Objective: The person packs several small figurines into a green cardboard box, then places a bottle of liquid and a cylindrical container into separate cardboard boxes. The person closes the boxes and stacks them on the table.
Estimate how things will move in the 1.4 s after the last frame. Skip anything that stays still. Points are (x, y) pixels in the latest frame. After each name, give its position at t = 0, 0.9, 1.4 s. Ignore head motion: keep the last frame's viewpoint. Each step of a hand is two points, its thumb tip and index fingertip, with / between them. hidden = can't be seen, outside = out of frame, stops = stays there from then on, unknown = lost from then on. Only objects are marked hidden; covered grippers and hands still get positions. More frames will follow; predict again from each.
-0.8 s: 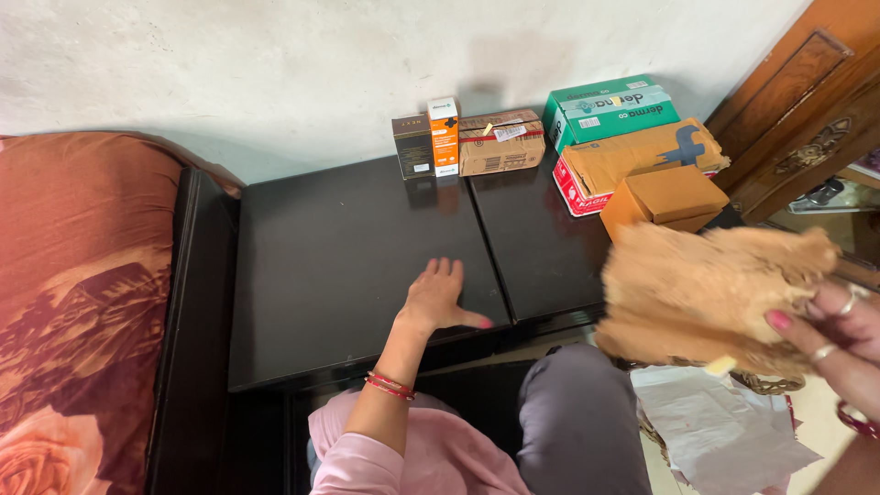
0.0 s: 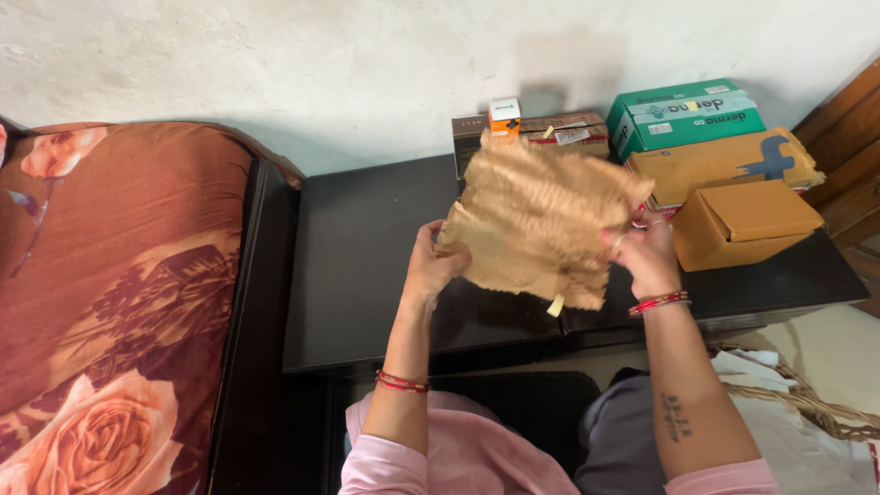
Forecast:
brown honeycomb packing paper: (539, 220) (497, 266) (518, 272)
small dark brown product box: (467, 142) (474, 156) (492, 225)
left hand: (470, 256)/(445, 220) (436, 263)/(422, 220) (438, 273)/(426, 230)
right hand: (607, 232)/(623, 216) (471, 124)/(464, 118) (502, 207)/(502, 186)

